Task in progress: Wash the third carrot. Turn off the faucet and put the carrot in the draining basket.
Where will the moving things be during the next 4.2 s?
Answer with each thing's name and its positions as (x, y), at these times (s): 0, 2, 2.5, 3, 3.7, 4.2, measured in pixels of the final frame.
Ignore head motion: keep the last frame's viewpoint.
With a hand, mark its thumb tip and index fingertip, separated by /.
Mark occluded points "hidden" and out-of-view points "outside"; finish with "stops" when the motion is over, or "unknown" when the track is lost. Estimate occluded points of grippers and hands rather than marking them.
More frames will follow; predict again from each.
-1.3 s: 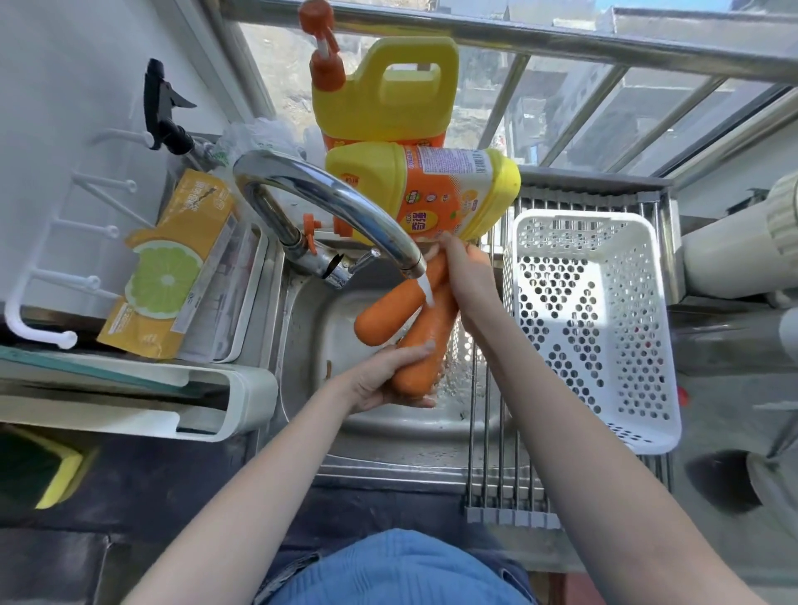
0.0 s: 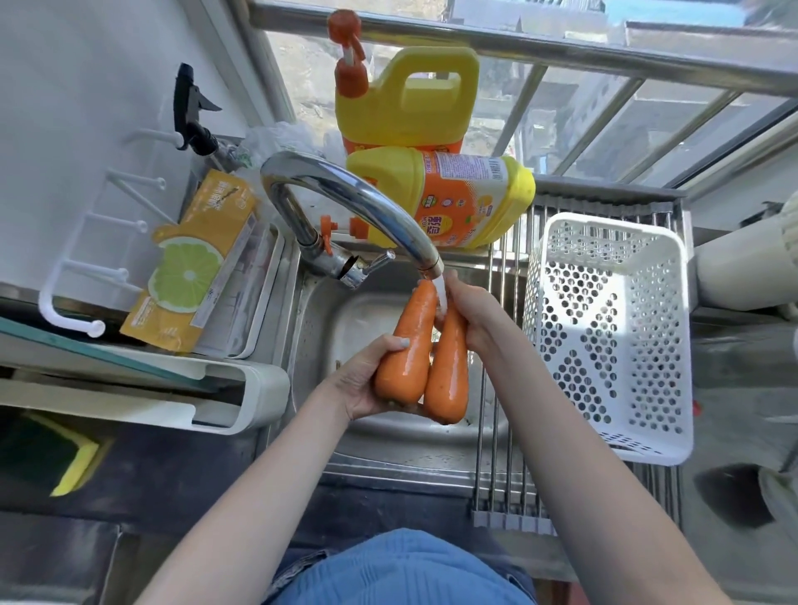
thick orange carrot: (409, 347) hidden hidden (413, 339) (404, 402) (388, 403)
orange carrot: (449, 362) hidden hidden (464, 384) (456, 459) (669, 419)
chrome faucet lever: (377, 263) hidden hidden (367, 250) stops

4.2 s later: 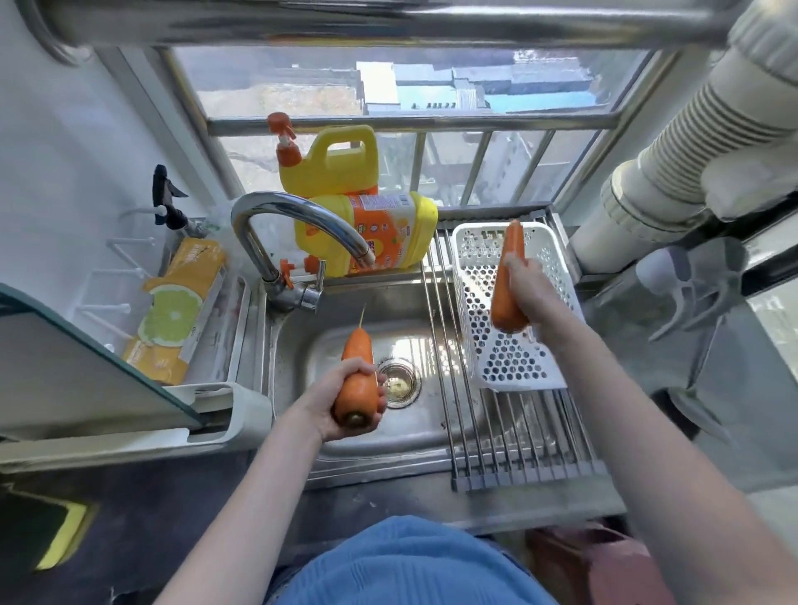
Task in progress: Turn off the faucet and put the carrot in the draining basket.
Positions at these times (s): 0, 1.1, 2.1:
thick orange carrot: (357, 380) (432, 311) (486, 314)
orange carrot: (509, 281) (485, 310) (485, 310)
left hand: (381, 373)/(387, 380) (411, 298)/(435, 321) (472, 356)/(439, 296)
right hand: (502, 258)/(500, 269) (425, 330)/(438, 313) (489, 330)/(503, 322)

